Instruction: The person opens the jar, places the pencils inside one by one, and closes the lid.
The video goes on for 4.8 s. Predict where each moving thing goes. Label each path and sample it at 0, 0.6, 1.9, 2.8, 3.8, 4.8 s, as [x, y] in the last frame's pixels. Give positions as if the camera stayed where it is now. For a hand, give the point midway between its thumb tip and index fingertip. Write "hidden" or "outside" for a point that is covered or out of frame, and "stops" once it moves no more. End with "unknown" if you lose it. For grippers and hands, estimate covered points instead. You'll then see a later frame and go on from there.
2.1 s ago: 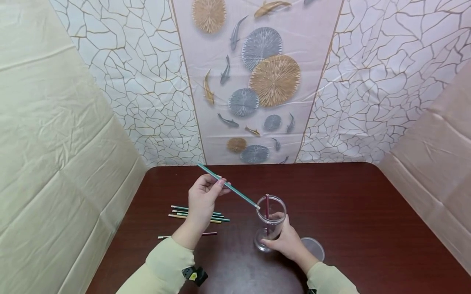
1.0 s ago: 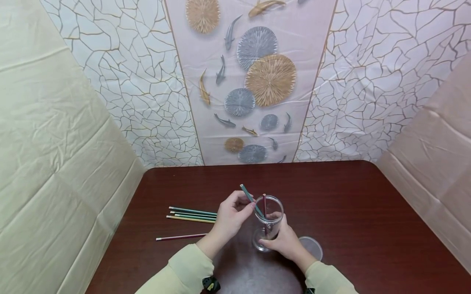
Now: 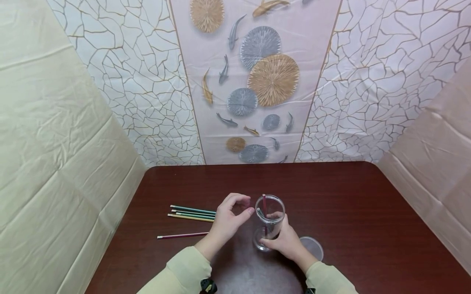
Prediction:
red pencil: [186, 235] [186, 235] [185, 235] [187, 228] [216, 203] [230, 187]
left hand: [256, 203] [232, 209] [213, 233] [213, 222] [220, 187] [224, 167]

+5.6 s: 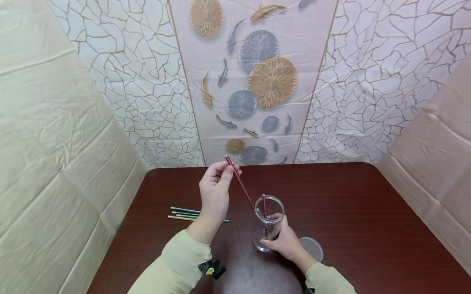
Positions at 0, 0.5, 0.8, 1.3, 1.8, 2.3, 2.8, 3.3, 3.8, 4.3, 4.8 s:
red pencil: [242, 185] [249, 184] [256, 191] [259, 207] [261, 215] stops
left hand: [238, 165] [245, 163] [253, 170] [256, 182] [260, 194] [248, 187] [229, 188] [223, 194] [223, 202] [221, 205] [220, 212]

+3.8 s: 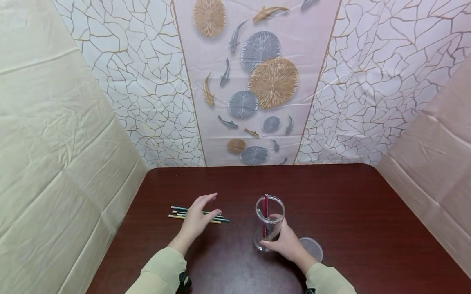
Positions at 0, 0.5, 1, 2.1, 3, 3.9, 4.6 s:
green pencil: [203, 217] [203, 217] [203, 217] [203, 218] [199, 222] [198, 219] [203, 203]
yellow pencil: [194, 219] [194, 219] [194, 219] [194, 220] [191, 224] [194, 234] [194, 234]
left hand: [224, 202] [221, 205] [221, 212] [216, 221] [215, 223] [214, 217] [219, 201]

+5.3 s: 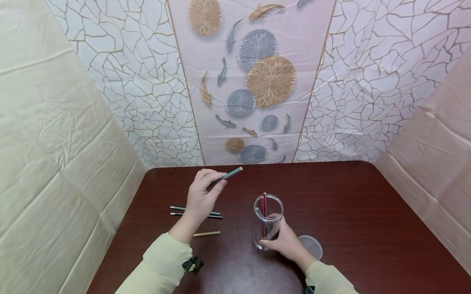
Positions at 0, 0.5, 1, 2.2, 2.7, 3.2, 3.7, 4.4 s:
green pencil: [216, 181] [238, 178] [269, 185] [256, 206] [259, 212] [263, 221] stops
left hand: [231, 178] [251, 175] [282, 176] [258, 198] [257, 199] [242, 199] [223, 211] [218, 225]

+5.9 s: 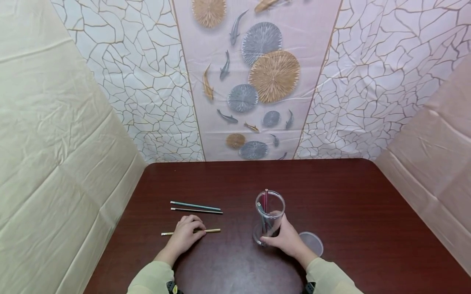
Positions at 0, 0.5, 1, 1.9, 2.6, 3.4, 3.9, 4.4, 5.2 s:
yellow pencil: [191, 232] [193, 231] [193, 229] [198, 213] [211, 197] [224, 185] [242, 192] [260, 206] [267, 212]
left hand: [211, 231] [212, 228] [212, 226] [213, 205] [214, 186] [216, 178] [237, 188] [261, 204] [269, 208]

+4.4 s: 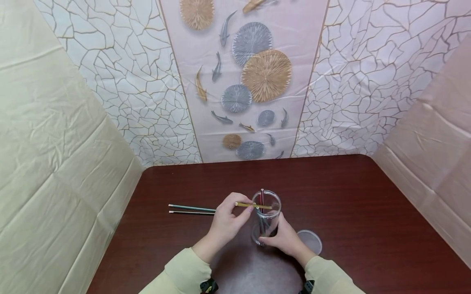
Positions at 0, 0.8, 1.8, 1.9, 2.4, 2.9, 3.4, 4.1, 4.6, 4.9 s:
yellow pencil: [256, 206] [263, 212] [267, 209] stops
left hand: [256, 204] [264, 208] [246, 199] [246, 199] [232, 202] [217, 207] [214, 209] [213, 214] [213, 216] [215, 211]

